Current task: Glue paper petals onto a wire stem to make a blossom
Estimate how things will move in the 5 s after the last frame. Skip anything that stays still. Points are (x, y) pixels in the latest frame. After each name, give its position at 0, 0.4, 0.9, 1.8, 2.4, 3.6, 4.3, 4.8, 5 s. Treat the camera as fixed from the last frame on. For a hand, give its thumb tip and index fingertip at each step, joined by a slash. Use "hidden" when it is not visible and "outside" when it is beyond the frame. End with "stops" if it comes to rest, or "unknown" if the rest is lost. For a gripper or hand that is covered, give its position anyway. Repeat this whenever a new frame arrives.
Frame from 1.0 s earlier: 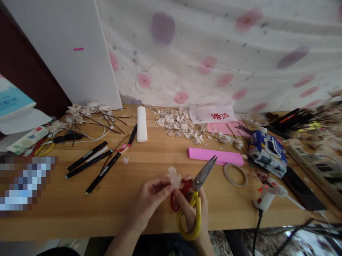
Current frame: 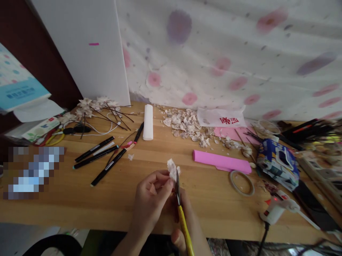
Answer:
scissors with red and yellow handles: (180, 204) (178, 208) (178, 207) (177, 206) (199, 206) hidden (179, 214) stops
large white papery petal piece: (173, 169) (170, 171) (171, 170) (166, 174) (175, 188) (158, 181) (170, 185) (171, 187) (170, 188)
left hand: (173, 178)/(171, 184) (170, 180)/(168, 185) (172, 179)/(170, 184) (168, 178)/(165, 183) (175, 193)/(172, 198) (167, 190)/(163, 197) (168, 191)/(172, 193) (171, 191)/(174, 198) (171, 191)/(172, 202)
right hand: (173, 243)/(169, 183) (179, 252)/(165, 187) (173, 245)/(165, 195) (169, 244)/(168, 204) (177, 202)/(184, 190) unknown

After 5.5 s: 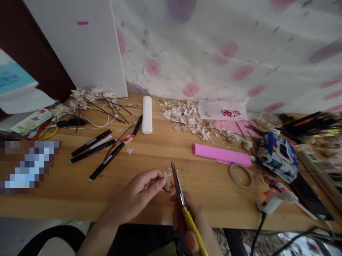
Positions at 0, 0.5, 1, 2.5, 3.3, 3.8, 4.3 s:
scissors with red and yellow handles: (183, 205) (179, 208) (181, 212) hidden hidden (195, 191) (196, 192)
large white papery petal piece: (167, 183) (167, 182) (168, 182) (170, 188) (169, 187) (168, 186) (169, 185)
left hand: (168, 178)/(170, 189) (166, 181)/(169, 186) (169, 184)/(172, 188) (157, 179)/(158, 177) (52, 150)/(42, 146) (157, 185)/(157, 183) (171, 187)/(169, 192)
right hand: (193, 252)/(167, 201) (171, 249)/(170, 187) outside/(169, 193) unknown

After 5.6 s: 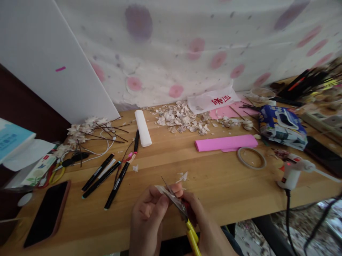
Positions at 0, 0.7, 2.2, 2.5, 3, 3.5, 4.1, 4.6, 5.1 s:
scissors with red and yellow handles: (186, 219) (193, 218) (202, 205) (194, 218) (188, 216) (187, 216) (193, 221) (198, 218) (219, 201)
large white papery petal piece: (162, 191) (168, 191) (175, 197) (167, 189) (168, 187) (166, 188) (169, 190) (177, 188) (187, 195)
left hand: (166, 193)/(167, 190) (171, 193)/(171, 201) (178, 197)/(175, 208) (171, 188)/(171, 197) (171, 187)/(171, 195) (169, 189)/(169, 197) (173, 192)/(171, 200) (182, 193)/(176, 201) (192, 200)/(188, 208)
right hand: outside/(172, 196) outside/(176, 197) (203, 215)/(181, 200) outside/(174, 197) outside/(169, 195) outside/(167, 199) outside/(172, 204) outside/(180, 207) (193, 202)/(198, 191)

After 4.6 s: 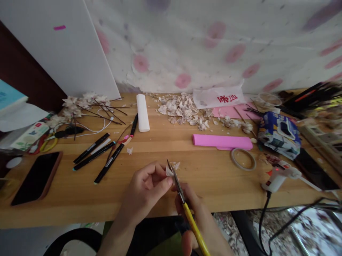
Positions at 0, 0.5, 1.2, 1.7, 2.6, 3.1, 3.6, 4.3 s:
scissors with red and yellow handles: (184, 202) (207, 190) (197, 188) (193, 195) (184, 207) (186, 203) (196, 188) (207, 174)
large white papery petal piece: (169, 172) (177, 181) (183, 194) (171, 184) (172, 184) (173, 180) (144, 162) (129, 150)
left hand: (173, 177)/(166, 184) (181, 185)/(176, 191) (186, 200)/(189, 192) (171, 181)/(166, 191) (173, 184)/(169, 192) (174, 179)/(168, 185) (142, 160)/(142, 164) (162, 153)/(154, 139)
right hand: outside/(168, 190) (183, 187)/(189, 178) (191, 193)/(183, 185) unknown

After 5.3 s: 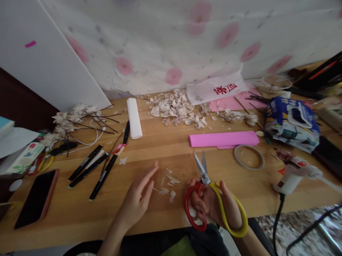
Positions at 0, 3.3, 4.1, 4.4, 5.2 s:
scissors with red and yellow handles: (208, 186) (211, 185) (208, 194) (210, 198) (207, 204)
small white papery petal piece: hidden (179, 154) (189, 208) (187, 210) (171, 203)
left hand: (150, 179)/(155, 165) (177, 147)/(174, 144) (184, 203)/(192, 203) (183, 206)/(192, 203) (166, 201)/(169, 181)
right hand: (219, 179)/(196, 189) (212, 192)/(196, 187) (192, 210)/(187, 191) (187, 211)/(188, 190) (170, 209)/(182, 183)

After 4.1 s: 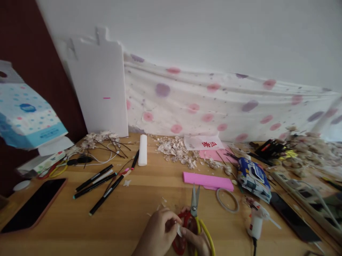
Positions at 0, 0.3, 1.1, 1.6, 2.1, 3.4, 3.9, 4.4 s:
scissors with red and yellow handles: (194, 217) (195, 219) (193, 205) (193, 208) (191, 207) (196, 216) (191, 230) (189, 236)
small white papery petal piece: (179, 230) (177, 232) (171, 206) (174, 205) (173, 205) (181, 207) (177, 200) (179, 204)
left hand: (175, 225)/(181, 227) (174, 226)/(181, 226) (168, 202)/(171, 192) (175, 204)/(174, 193) (174, 201)/(175, 200) (184, 207)/(180, 204) (182, 204)/(175, 200) (185, 207)/(181, 205)
right hand: (181, 226)/(178, 217) (178, 228)/(179, 216) (172, 202)/(178, 195) (175, 207)/(179, 198) (174, 205)/(178, 197) (184, 216)/(185, 205) (175, 255)/(180, 210) (170, 255)/(181, 215)

